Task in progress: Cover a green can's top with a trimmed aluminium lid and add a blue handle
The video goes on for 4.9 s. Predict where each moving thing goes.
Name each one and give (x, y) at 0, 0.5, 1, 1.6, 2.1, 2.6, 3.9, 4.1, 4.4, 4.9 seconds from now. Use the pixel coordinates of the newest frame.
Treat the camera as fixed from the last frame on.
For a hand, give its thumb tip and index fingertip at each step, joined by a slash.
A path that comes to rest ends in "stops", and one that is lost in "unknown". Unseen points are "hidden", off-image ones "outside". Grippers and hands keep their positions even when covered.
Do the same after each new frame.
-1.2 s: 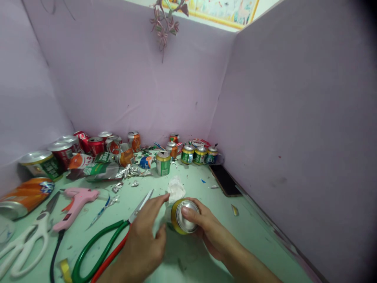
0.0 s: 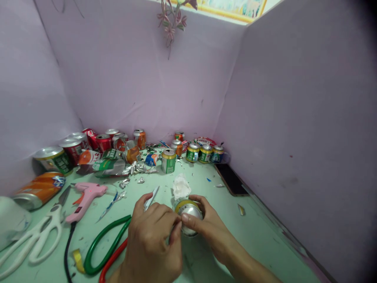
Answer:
green and yellow can with aluminium lid: (189, 218) (188, 219) (188, 218) (187, 222) (186, 224) (187, 221) (185, 226) (186, 228) stops
left hand: (176, 220)/(182, 228) (174, 223)/(176, 234) (170, 218)/(173, 230) (177, 219)/(180, 228) (176, 221)/(183, 227) (174, 224)/(183, 233) (176, 224)/(182, 224) (177, 225)/(183, 228) (176, 226)/(182, 232) (178, 225)/(184, 234)
right hand: (182, 215)/(190, 197) (180, 221)/(188, 198) (186, 212)/(186, 199) (185, 212)/(181, 210) (182, 216)/(180, 210) (181, 219)/(187, 201) (183, 216)/(179, 216) (183, 217)/(178, 217) (181, 220)/(179, 216) (181, 222)/(178, 221)

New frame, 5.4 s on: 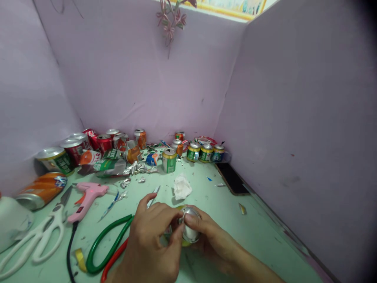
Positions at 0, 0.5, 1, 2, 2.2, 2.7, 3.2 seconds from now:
left hand: (178, 222)/(185, 224) (176, 222)/(183, 226) (175, 225)/(182, 233) (168, 216)/(169, 230) (168, 216)/(170, 230) (170, 216)/(175, 226) (170, 218)/(173, 226)
right hand: (185, 215)/(181, 214) (183, 217)/(181, 207) (182, 219)/(187, 201) (186, 210)/(181, 206) (186, 210)/(181, 206) (188, 205)/(180, 210) (188, 204)/(177, 211)

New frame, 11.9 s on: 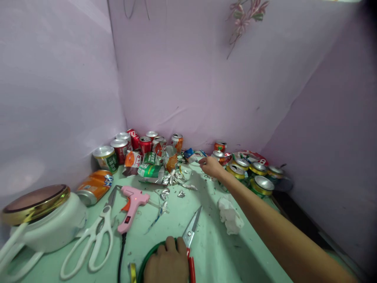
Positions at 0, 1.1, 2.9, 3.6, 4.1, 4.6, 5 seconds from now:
red and green handled scissors: (187, 244) (188, 244) (231, 279) (187, 247) (173, 222) (185, 244) (192, 251)
blue aluminium strip: hidden (197, 176) (249, 282) (273, 233) (234, 204) (221, 198) (227, 207)
left hand: (178, 260)/(179, 250) (183, 255)/(188, 238) outside (170, 273)/(179, 236) (190, 240)/(180, 216) (188, 243)/(192, 229) (187, 256)/(197, 228)
right hand: (196, 165)/(196, 162) (207, 189)/(206, 188) outside (278, 242)/(267, 249) (238, 212)/(234, 217) (227, 204)/(221, 210) (231, 213)/(231, 223)

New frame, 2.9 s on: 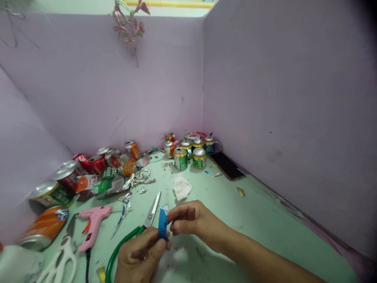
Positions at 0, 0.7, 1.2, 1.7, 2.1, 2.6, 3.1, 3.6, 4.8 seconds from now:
red and green handled scissors: (145, 226) (146, 230) (118, 215) (131, 226) (136, 227) (136, 226) (131, 225) (114, 222) (97, 234)
blue aluminium strip: (163, 222) (184, 185) (159, 179) (148, 179) (151, 183) (149, 191) (145, 191) (140, 187) (130, 232)
left hand: (169, 239)/(170, 246) (131, 255)/(142, 226) (133, 221)/(130, 209) (136, 225)/(142, 213) (134, 233)/(144, 210) (138, 233)/(142, 207) (133, 237)/(141, 216) (125, 221)/(129, 219) (118, 216)/(114, 208)
right hand: (170, 228)/(163, 224) (185, 189)/(184, 197) (159, 183)/(163, 188) (148, 181)/(152, 188) (151, 186)/(158, 193) (148, 192)/(152, 199) (145, 192)/(148, 199) (140, 191)/(146, 196) (141, 201)/(141, 197)

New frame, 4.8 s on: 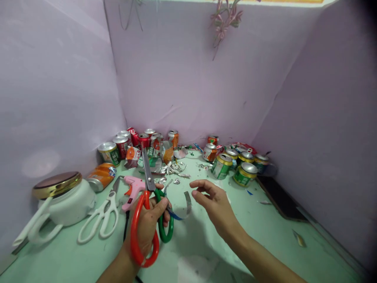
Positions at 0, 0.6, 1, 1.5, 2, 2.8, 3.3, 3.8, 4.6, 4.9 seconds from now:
red and green handled scissors: (151, 203) (157, 203) (182, 217) (182, 216) (182, 216) (179, 214) (165, 202) (184, 207) (201, 219) (201, 219)
blue aluminium strip: (177, 217) (181, 194) (218, 159) (208, 173) (202, 177) (204, 180) (214, 181) (220, 201) (223, 183) (222, 180)
left hand: (171, 196)/(162, 186) (175, 198)/(167, 189) (186, 216)/(189, 214) (187, 226)/(189, 213) (188, 224)/(189, 212) (191, 217)/(188, 213) (180, 210)/(173, 206) (191, 207)/(184, 197) (227, 188)/(218, 197) (224, 186)/(216, 197)
right hand: (191, 192)/(189, 187) (185, 206)/(189, 206) (227, 169)/(227, 173) (217, 179)/(218, 184) (211, 183)/(213, 189) (208, 185)/(210, 188) (217, 172)/(216, 172) (224, 197)/(227, 197) (246, 177)/(256, 165) (239, 175)/(249, 164)

